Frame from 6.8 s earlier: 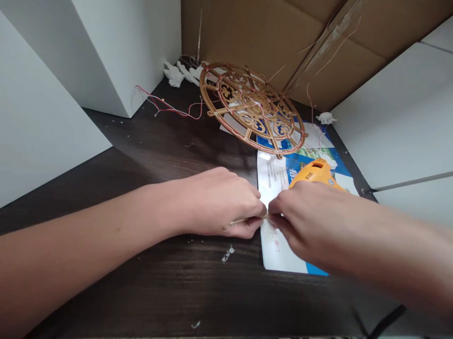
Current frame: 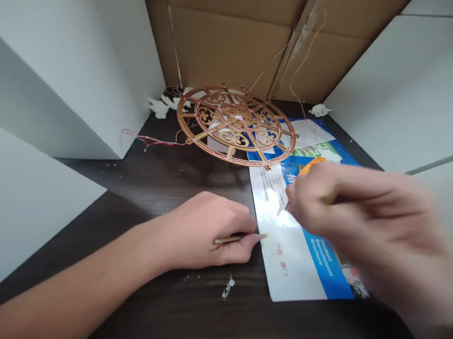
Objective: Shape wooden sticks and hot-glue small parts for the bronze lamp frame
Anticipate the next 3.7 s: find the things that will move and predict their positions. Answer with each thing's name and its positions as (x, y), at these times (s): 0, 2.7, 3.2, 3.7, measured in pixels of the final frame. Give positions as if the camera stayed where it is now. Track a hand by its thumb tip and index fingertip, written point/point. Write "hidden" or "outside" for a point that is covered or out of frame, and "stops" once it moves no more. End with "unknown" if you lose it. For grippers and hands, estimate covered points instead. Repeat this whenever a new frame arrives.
thin wooden stick: hidden (256, 241) (231, 262) (236, 258)
thin wooden stick: (328, 198) (340, 190) hidden hidden
right hand: (302, 189)/(313, 219) (350, 138)/(362, 212) (310, 167)/(336, 226) unknown

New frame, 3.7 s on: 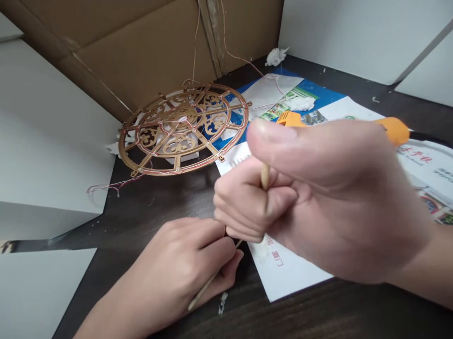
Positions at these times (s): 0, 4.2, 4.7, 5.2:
thin wooden stick: (214, 277) (219, 270) (217, 274) (222, 271)
left hand: (232, 246)/(235, 259) (238, 247)/(229, 263) (236, 248)/(233, 263) (237, 247)/(227, 265)

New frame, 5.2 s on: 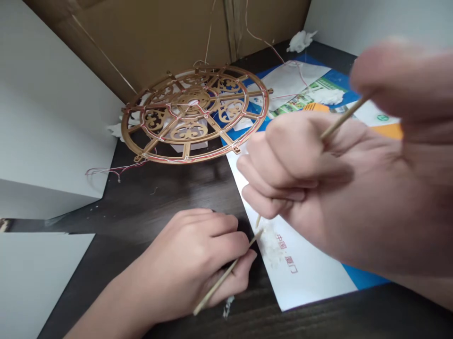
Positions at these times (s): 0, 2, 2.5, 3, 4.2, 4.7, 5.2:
thin wooden stick: (228, 271) (225, 264) (219, 262) (219, 262) (105, 172) (108, 184) (111, 194)
round bronze lamp frame with wires: (195, 113) (195, 113) (195, 113) (195, 113) (195, 113) (186, 126) (179, 137)
left hand: (247, 247)/(233, 265) (239, 245)/(217, 265) (233, 248)/(212, 268) (238, 249)/(218, 261) (134, 140)/(154, 157) unknown

